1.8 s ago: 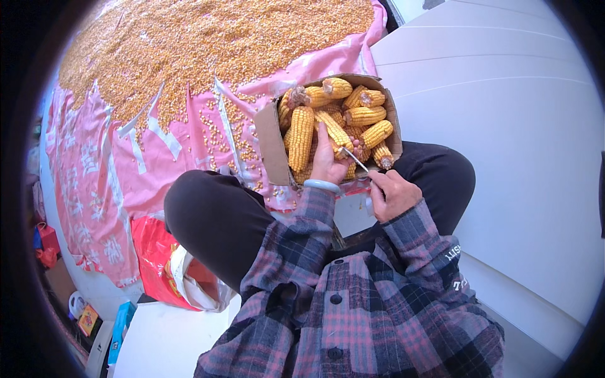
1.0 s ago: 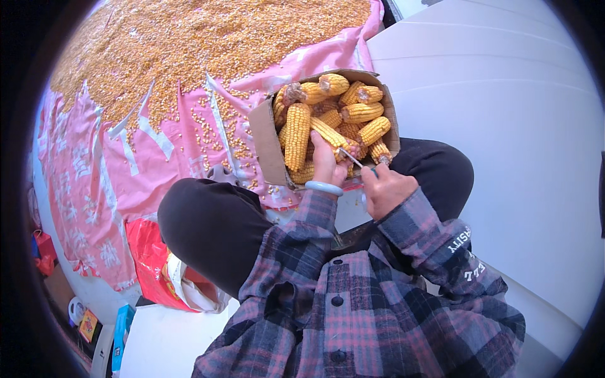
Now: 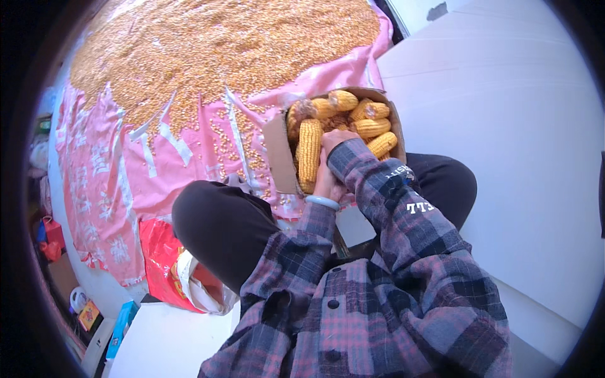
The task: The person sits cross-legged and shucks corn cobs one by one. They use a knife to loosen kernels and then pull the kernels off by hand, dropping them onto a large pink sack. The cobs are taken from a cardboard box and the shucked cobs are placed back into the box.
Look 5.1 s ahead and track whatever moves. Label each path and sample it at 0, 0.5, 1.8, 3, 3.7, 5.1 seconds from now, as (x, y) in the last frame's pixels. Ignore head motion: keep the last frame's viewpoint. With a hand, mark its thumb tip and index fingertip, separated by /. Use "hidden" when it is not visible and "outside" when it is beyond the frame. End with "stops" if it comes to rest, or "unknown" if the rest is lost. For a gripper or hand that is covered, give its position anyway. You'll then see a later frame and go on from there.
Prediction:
yellow corn cob: (336, 150) (333, 154) (332, 151) (332, 143) (331, 141) (212, 134)
thin knife with teal handle: (359, 168) (366, 178) (371, 181) (350, 163) hidden (335, 151)
left hand: (321, 143)/(346, 140) (317, 147)/(341, 148) (320, 141)/(339, 146) (320, 137)/(340, 140) (329, 142)/(345, 142) (174, 101)/(187, 97)
right hand: (328, 151)/(331, 145) (375, 193)/(376, 188) (381, 186)/(380, 181) (354, 179)/(357, 172) (340, 143)/(344, 142) (210, 121)/(206, 117)

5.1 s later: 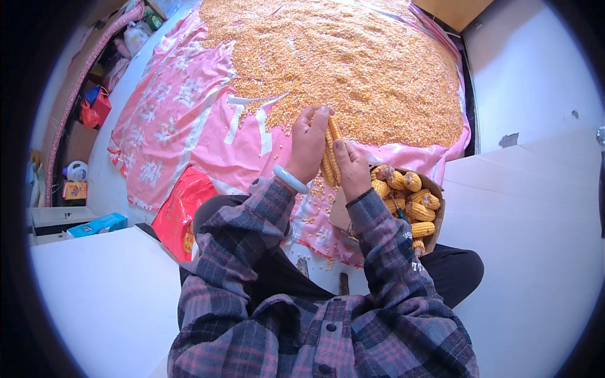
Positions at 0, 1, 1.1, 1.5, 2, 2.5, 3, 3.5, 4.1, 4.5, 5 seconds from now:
yellow corn cob: (331, 149) (333, 132) (329, 135) (328, 129) (333, 138) (342, 145) (342, 148) (340, 151) (340, 149) (335, 149) (337, 156)
left hand: (323, 109)/(331, 113) (311, 98)/(320, 98) (311, 100)/(319, 100) (303, 96)/(312, 96) (316, 100)/(328, 104) (324, 102)/(341, 115) (328, 104)/(342, 114) (328, 106)/(340, 115) (322, 101)/(341, 111) (316, 105)/(333, 115) (327, 107)/(333, 118)
right hand: (338, 140)/(330, 135) (365, 142)/(335, 151) (358, 144)/(335, 152) (357, 141)/(338, 147) (349, 133)/(340, 139) (345, 123)/(341, 134) (356, 111)/(337, 119) (351, 113)/(333, 112) (355, 116)/(332, 120) (343, 120)/(330, 124) (346, 121)/(326, 126)

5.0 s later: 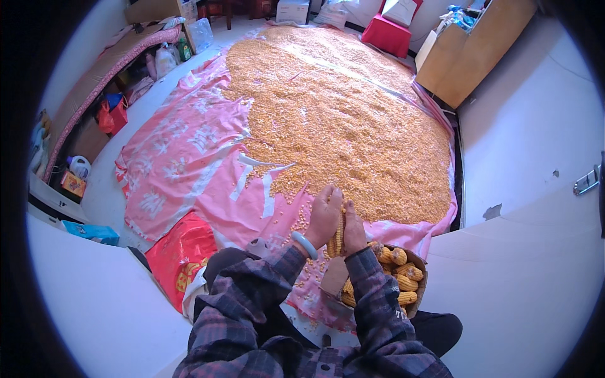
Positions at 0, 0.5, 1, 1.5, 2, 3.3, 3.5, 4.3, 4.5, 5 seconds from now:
yellow corn cob: (338, 232) (344, 225) (340, 225) (340, 234) (339, 229) (336, 221) (337, 219) (336, 217) (335, 216) (332, 211)
left hand: (337, 190)/(340, 199) (338, 185)/(350, 196) (337, 183)/(345, 192) (340, 188)/(340, 196) (332, 186)/(332, 194) (320, 179)/(324, 188) (317, 179)/(324, 187) (322, 177)/(325, 193) (317, 177)/(322, 191) (306, 171)/(313, 186)
right hand: (350, 202)/(332, 204) (355, 210)/(340, 210) (348, 205)/(335, 208) (352, 200)/(334, 206) (349, 198)/(332, 212) (354, 213)/(335, 220) (355, 216)/(341, 226) (357, 213)/(338, 225) (354, 214)/(335, 228) (357, 218)/(340, 224)

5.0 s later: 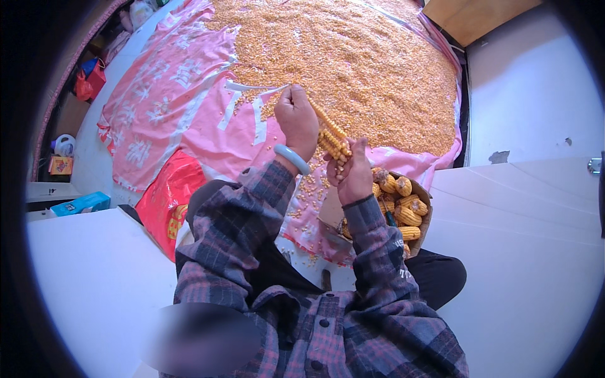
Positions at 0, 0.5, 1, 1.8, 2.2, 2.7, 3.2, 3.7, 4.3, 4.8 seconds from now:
yellow corn cob: (328, 130) (332, 138) (335, 138) (335, 138) (336, 140) (338, 143) (341, 145) (328, 137) (324, 131) (321, 130)
left hand: (296, 85)/(305, 102) (310, 89)/(316, 107) (322, 88)/(324, 106) (323, 89)/(326, 107) (326, 92)/(333, 107) (329, 95)/(336, 108) (337, 99)/(344, 110) (318, 86)/(323, 101) (305, 79)/(313, 101) (297, 83)/(305, 102)
right hand: (358, 138)/(337, 145) (348, 132)/(333, 137) (350, 130)/(330, 140) (342, 123)/(327, 126) (345, 120)/(332, 122) (348, 111)/(329, 116) (353, 109)/(334, 110) (341, 126)/(327, 131) (357, 126)/(330, 137) (353, 133)/(335, 139)

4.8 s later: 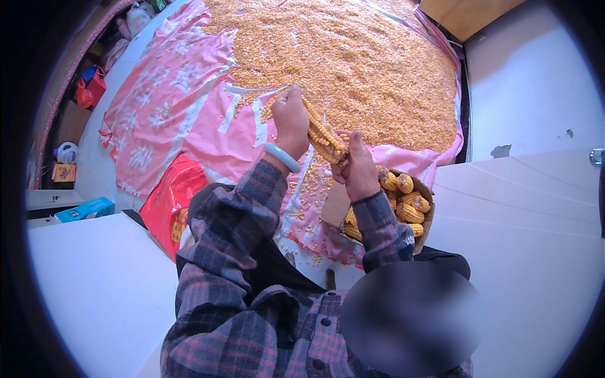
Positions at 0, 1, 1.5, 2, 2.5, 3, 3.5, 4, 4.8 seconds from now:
yellow corn cob: (320, 129) (335, 141) (335, 142) (339, 144) (333, 135) (336, 136) (320, 126) (328, 132) (328, 134)
left hand: (295, 84)/(304, 102) (327, 93)/(338, 102) (330, 94)/(333, 104) (338, 97)/(334, 108) (322, 85)/(327, 100) (332, 91)/(339, 102) (303, 78)/(313, 94) (310, 79)/(320, 92) (308, 84)/(319, 97)
right hand: (352, 131)/(334, 138) (344, 104)/(328, 100) (344, 108)/(327, 113) (353, 104)/(330, 118) (349, 115)/(331, 120) (345, 125)/(334, 127) (340, 124)/(325, 130) (349, 125)/(332, 133) (347, 129)/(333, 134)

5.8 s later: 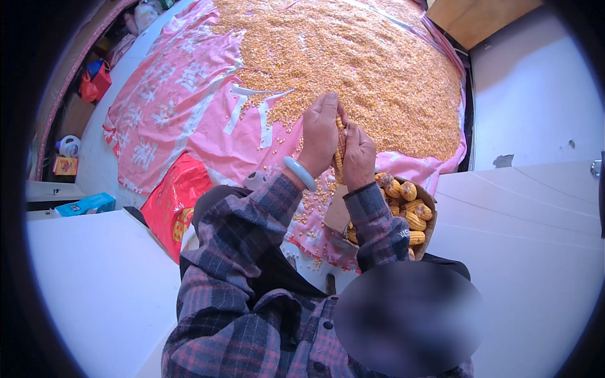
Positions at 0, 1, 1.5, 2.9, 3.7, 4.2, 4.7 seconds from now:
left hand: (329, 94)/(340, 111) (339, 102)/(344, 115) (335, 100)/(337, 113) (343, 102)/(338, 118) (321, 88)/(326, 104) (321, 87)/(326, 101) (308, 89)/(318, 103)
right hand: (349, 123)/(336, 126) (361, 113)/(338, 116) (355, 113)/(337, 120) (350, 130)/(331, 132) (354, 131)/(333, 136) (346, 140)/(332, 148) (354, 133)/(341, 141)

